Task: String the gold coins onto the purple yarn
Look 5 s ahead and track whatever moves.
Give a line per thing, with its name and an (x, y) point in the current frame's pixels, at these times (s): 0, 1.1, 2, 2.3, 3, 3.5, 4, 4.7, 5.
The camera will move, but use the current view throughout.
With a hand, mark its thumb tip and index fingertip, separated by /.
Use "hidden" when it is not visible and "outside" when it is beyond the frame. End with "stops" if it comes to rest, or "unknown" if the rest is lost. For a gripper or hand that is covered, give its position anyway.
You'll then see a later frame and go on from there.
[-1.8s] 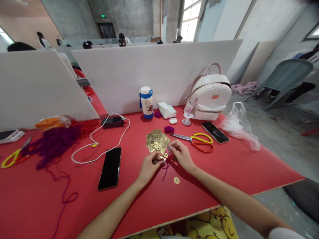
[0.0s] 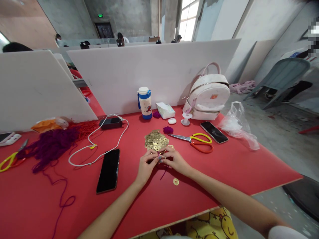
left hand: (161, 156)/(163, 158) (157, 155)/(157, 154) (155, 152)/(155, 154) (152, 150)/(152, 154) (153, 150)/(153, 149) (160, 157)/(161, 158) (161, 157)/(163, 159) (158, 153)/(159, 157) (158, 153)/(159, 158)
right hand: (159, 160)/(158, 162) (164, 153)/(163, 161) (167, 154)/(169, 160) (167, 156)/(168, 162) (167, 154)/(168, 160) (168, 149)/(163, 150) (164, 153)/(162, 155) (168, 147)/(167, 150) (168, 149)/(165, 151)

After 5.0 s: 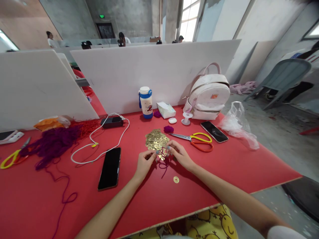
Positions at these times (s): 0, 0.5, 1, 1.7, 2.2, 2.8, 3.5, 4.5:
left hand: (159, 152)/(159, 157) (161, 154)/(162, 158) (164, 158)/(165, 163) (161, 154)/(161, 160) (157, 151)/(158, 155) (165, 163)/(165, 164) (159, 154)/(161, 155) (162, 159)/(165, 161)
right hand: (168, 147)/(166, 149) (165, 150)/(165, 154) (167, 149)/(167, 151) (162, 158)/(162, 156) (163, 156)/(163, 159) (164, 154)/(162, 159) (162, 160)/(162, 163) (177, 136)/(177, 131)

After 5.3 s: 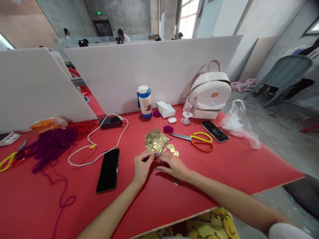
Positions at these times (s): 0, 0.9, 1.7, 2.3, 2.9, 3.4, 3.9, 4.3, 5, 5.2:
right hand: (156, 168)/(155, 164) (159, 171)/(160, 174) (161, 157)/(160, 155) (163, 153)/(163, 156) (164, 153)/(161, 153) (163, 155)/(160, 154) (162, 155)/(161, 153) (162, 154)/(162, 152) (163, 151)/(164, 150) (167, 147)/(167, 147)

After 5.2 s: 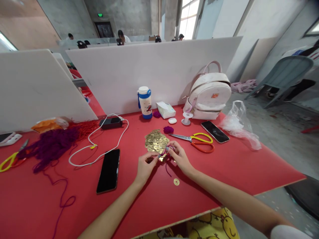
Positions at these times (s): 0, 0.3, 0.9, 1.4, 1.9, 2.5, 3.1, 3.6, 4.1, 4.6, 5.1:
right hand: (167, 148)/(167, 147) (164, 153)/(165, 148) (164, 154)/(164, 151) (164, 155)/(164, 152) (164, 156)/(163, 154) (161, 159)/(163, 154) (163, 156)/(165, 152) (164, 154)/(163, 152) (164, 155)/(161, 153) (163, 157)/(163, 158) (177, 141)/(178, 149)

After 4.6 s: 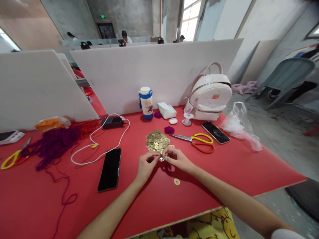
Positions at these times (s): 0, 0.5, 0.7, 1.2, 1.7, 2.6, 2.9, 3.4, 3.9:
right hand: (164, 157)/(164, 157) (178, 141)/(179, 149) (183, 135)/(180, 141) (164, 155)/(163, 155) (161, 163)/(162, 164) (168, 148)/(166, 156) (171, 147)/(168, 157) (176, 140)/(172, 146) (179, 138)/(188, 127)

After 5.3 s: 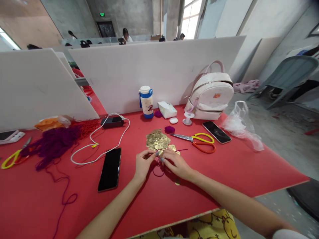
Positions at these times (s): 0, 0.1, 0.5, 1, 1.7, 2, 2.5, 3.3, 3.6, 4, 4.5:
purple yarn strand with gold coins: (159, 159) (159, 159) (165, 161) (162, 160) (168, 164) (170, 163) (166, 159) (159, 158) stops
left hand: (158, 153)/(157, 153) (159, 154)/(158, 154) (164, 163)/(166, 165) (159, 156)/(160, 157) (161, 158)/(162, 160) (167, 166)/(168, 169) (161, 157)/(162, 160) (157, 154)/(158, 154) (160, 157)/(161, 156) (160, 156)/(162, 154) (159, 154)/(160, 155)
right hand: (162, 159)/(163, 166) (163, 159)/(163, 166) (165, 155)/(164, 158) (163, 157)/(163, 162) (175, 143)/(172, 154) (179, 135)/(181, 142) (179, 136)/(178, 130) (159, 162)/(159, 165) (161, 163)/(158, 165) (166, 154)/(164, 157) (164, 157)/(162, 159)

